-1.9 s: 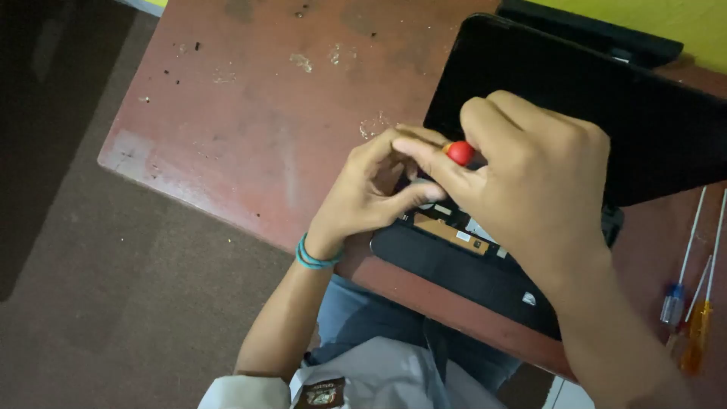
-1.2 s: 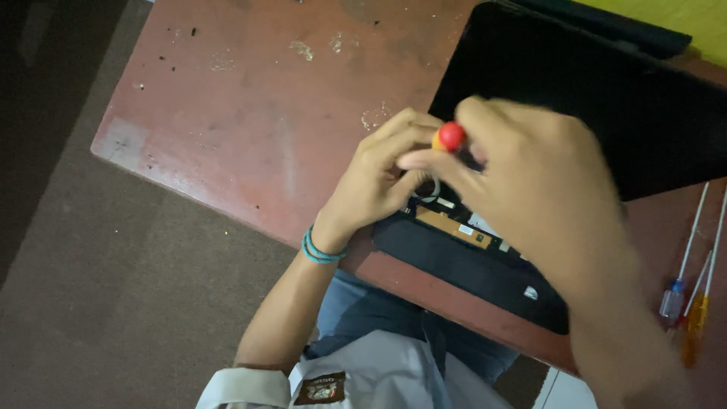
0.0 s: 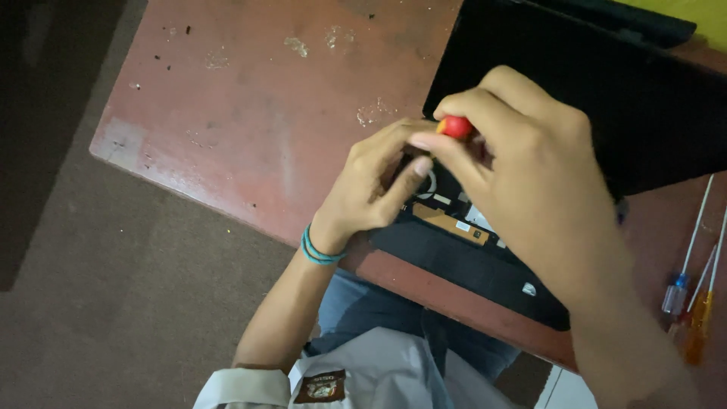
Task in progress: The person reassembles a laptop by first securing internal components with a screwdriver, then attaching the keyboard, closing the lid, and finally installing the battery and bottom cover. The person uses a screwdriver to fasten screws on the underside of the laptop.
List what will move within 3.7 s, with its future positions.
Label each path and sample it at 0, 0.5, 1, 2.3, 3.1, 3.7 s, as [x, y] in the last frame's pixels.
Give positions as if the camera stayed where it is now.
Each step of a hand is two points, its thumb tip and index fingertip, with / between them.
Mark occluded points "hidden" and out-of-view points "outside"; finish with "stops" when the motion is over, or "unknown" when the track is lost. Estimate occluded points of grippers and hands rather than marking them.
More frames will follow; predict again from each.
orange screwdriver with red cap: [450, 127] [421, 127] [448, 171] [529, 387] outside outside
tiny black screw: hidden hidden hidden [439, 285] [456, 348] [456, 343]
left hand: [426, 162]/[444, 137] [385, 175]/[428, 124] [377, 22]/[368, 21] [427, 278]/[425, 269] [446, 332]/[444, 332] [454, 339]/[451, 332]
right hand: [416, 136]/[443, 136] [392, 136]/[432, 123] [422, 184]/[431, 159] [508, 382]/[530, 365] outside outside/[562, 405]

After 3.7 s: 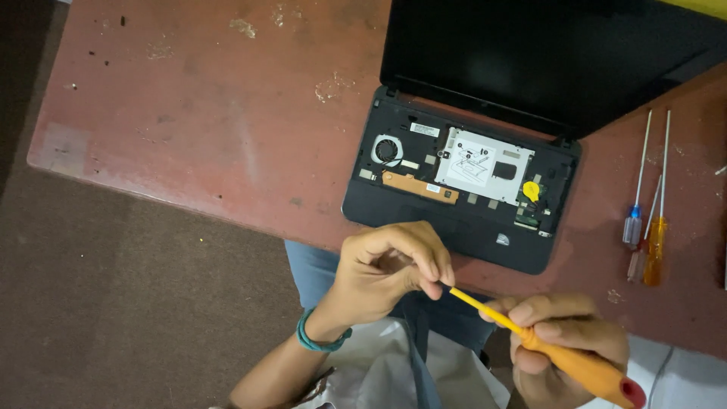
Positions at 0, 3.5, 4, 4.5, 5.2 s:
orange screwdriver with red cap: [540, 344] [461, 119] [466, 120] [466, 119] [470, 107]
right hand: [532, 353]/[546, 329] [469, 129]/[490, 96] [482, 125]/[493, 105] [485, 123]/[472, 114] [490, 130]/[486, 98]

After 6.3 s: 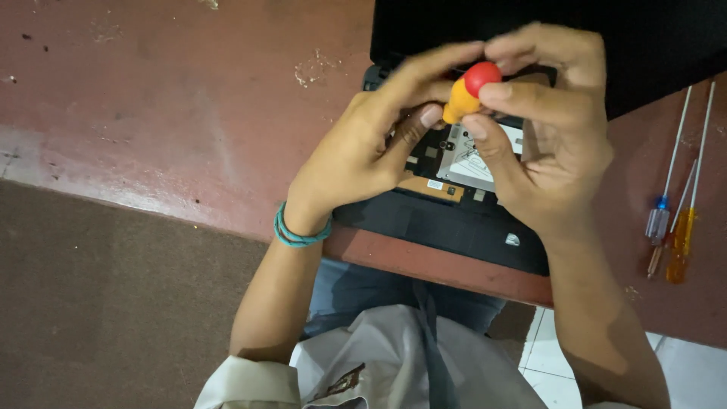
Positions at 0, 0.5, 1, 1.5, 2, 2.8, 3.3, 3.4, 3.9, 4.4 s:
orange screwdriver with red cap: [465, 99] [476, 102] [477, 100] [467, 97] [457, 99] [481, 113] [695, 264] [657, 279] [622, 204] [607, 227]
left hand: [444, 112]/[468, 56] [457, 120]/[464, 61] [451, 112]/[472, 96] [424, 115]/[469, 74] [437, 123]/[459, 86] [443, 126]/[456, 98] [407, 149]/[436, 120] [407, 146]/[432, 126] [413, 132]/[440, 134] [401, 133]/[434, 132]
right hand: [473, 111]/[495, 90] [485, 121]/[524, 35] [476, 131]/[496, 37] [462, 107]/[475, 34] [471, 109]/[483, 49] [443, 136]/[458, 99] outside [671, 285]/[710, 237] [596, 237]/[642, 192] outside

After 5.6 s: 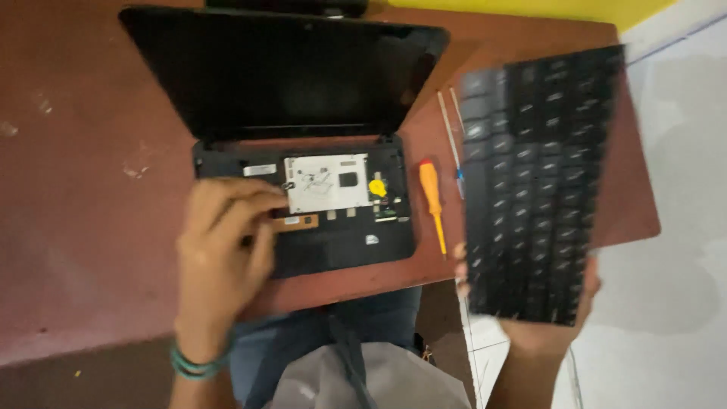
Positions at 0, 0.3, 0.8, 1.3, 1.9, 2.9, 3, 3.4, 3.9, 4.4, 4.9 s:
black laptop keyboard: [536, 191] [405, 248] [339, 282] [341, 188] [336, 177] stops
left hand: [261, 204]/[284, 199] [296, 267]/[292, 205] [224, 289]/[233, 269] [247, 228]/[243, 195] [238, 210]/[232, 183] [238, 213]/[234, 185] stops
right hand: [623, 235]/[581, 175] [488, 258]/[422, 245] [392, 336]/[380, 314] [407, 203]/[407, 191] [410, 205]/[426, 222] [422, 207]/[433, 216] [423, 207]/[435, 219] [433, 208]/[440, 231] [430, 210]/[443, 230] [421, 202]/[442, 219] [425, 207]/[444, 215]

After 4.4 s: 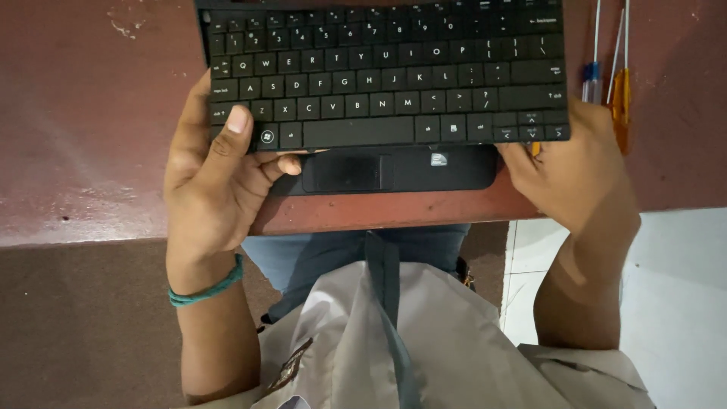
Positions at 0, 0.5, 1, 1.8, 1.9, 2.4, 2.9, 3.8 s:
black laptop keyboard: [389, 75] [390, 74] [392, 83] [338, 83] [337, 84] [339, 85] [334, 87] [348, 89]
left hand: [238, 119]/[228, 68] [235, 119]/[227, 70] [249, 131]/[230, 71] [211, 124]/[172, 58] [209, 112]/[168, 53] [205, 101]/[166, 60] [206, 99]/[181, 15] [343, 113]/[323, 33]
right hand: [509, 119]/[543, 149] [506, 127]/[538, 142] [477, 132]/[512, 132] [490, 113]/[501, 69] [477, 107]/[498, 67] [475, 114]/[510, 54] [460, 56]/[475, 18] [357, 126]/[371, 46]

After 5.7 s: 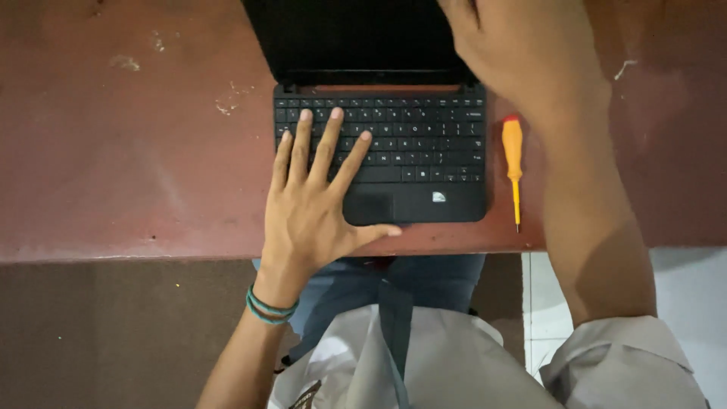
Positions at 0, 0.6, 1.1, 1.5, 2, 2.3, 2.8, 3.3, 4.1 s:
black HP laptop: [378, 102] [372, 121] [379, 141] [387, 141] [385, 144] [384, 144] [389, 149] [336, 210] [317, 176]
left hand: [406, 229]/[369, 133] [412, 232]/[389, 146] [410, 212]/[401, 151] [380, 224]/[370, 227] [366, 230]/[370, 237] [365, 233]/[338, 205] [310, 101]/[283, 141] [180, 105]/[270, 80] [284, 254]/[311, 209]
right hand: outside/[467, 2] [468, 45]/[417, 21] [425, 174]/[402, 160] [422, 195]/[410, 186] [418, 215]/[408, 200] [418, 219]/[416, 194] [431, 164]/[511, 102] [374, 302]/[375, 274] [397, 185]/[427, 74]

